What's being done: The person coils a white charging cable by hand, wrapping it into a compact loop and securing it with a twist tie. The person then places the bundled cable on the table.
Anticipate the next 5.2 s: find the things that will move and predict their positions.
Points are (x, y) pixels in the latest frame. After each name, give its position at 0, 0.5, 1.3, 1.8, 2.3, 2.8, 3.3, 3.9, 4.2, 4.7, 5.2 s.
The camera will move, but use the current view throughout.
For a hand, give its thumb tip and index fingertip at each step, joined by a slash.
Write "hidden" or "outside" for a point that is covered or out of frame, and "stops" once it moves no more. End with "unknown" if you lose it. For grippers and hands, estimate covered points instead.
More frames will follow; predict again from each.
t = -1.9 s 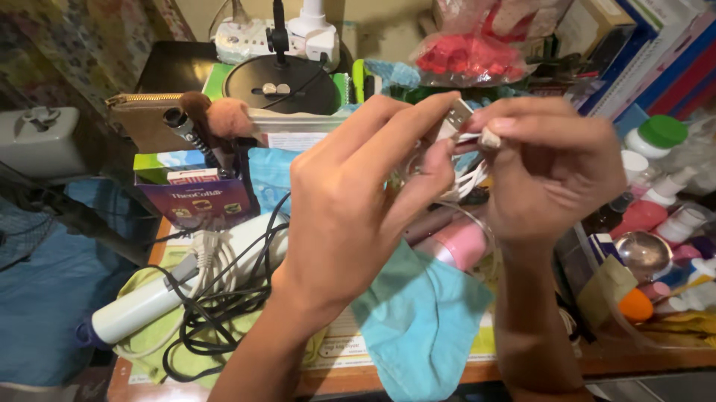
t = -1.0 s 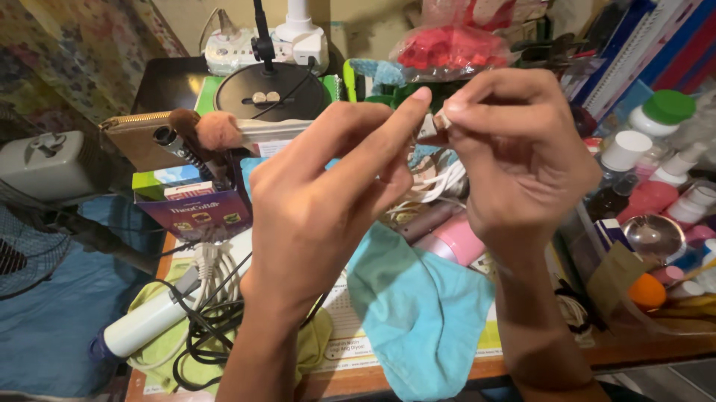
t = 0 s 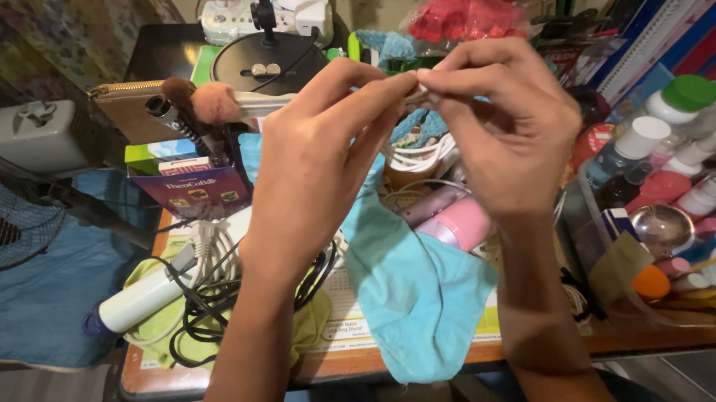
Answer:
coiled white charging cable: (423, 134) (412, 63) (425, 79) (444, 85) (454, 113) (460, 89) (443, 92) (438, 98) (436, 98) (435, 103) (422, 69)
left hand: (400, 110)/(409, 74) (380, 74)/(386, 10) (402, 99)/(384, 11) (418, 99)/(400, 45) (440, 105)/(398, 53) (467, 93)/(443, 59) (422, 89)/(414, 42) (417, 93)/(416, 43) (410, 96)/(417, 43) (411, 94)/(417, 50) (399, 82)/(399, 11)
right hand: (435, 89)/(429, 72) (430, 101)/(455, 31) (468, 76)/(449, 52) (478, 67)/(471, 23) (450, 79)/(457, 61) (477, 42)/(490, 33) (462, 51)/(467, 46) (456, 52)/(460, 42) (452, 55)/(450, 51) (443, 61)/(438, 47) (491, 37)/outside

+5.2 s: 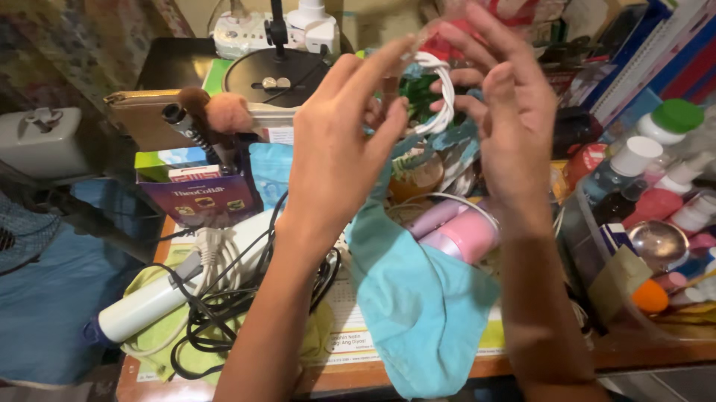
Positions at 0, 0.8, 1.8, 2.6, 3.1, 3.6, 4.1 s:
coiled white charging cable: (423, 94) (549, 260) (556, 298) (559, 294) (557, 293) (561, 301) (556, 297)
left hand: (401, 104)/(404, 43) (545, 256)/(569, 233) (526, 316)/(552, 261) (547, 311)/(563, 257) (540, 309)/(552, 247) (547, 319)/(554, 261) (542, 317)/(553, 266)
right hand: (486, 68)/(472, 22) (555, 287)/(554, 277) (566, 328)/(592, 314) (557, 323)/(578, 311) (550, 324)/(580, 315) stops

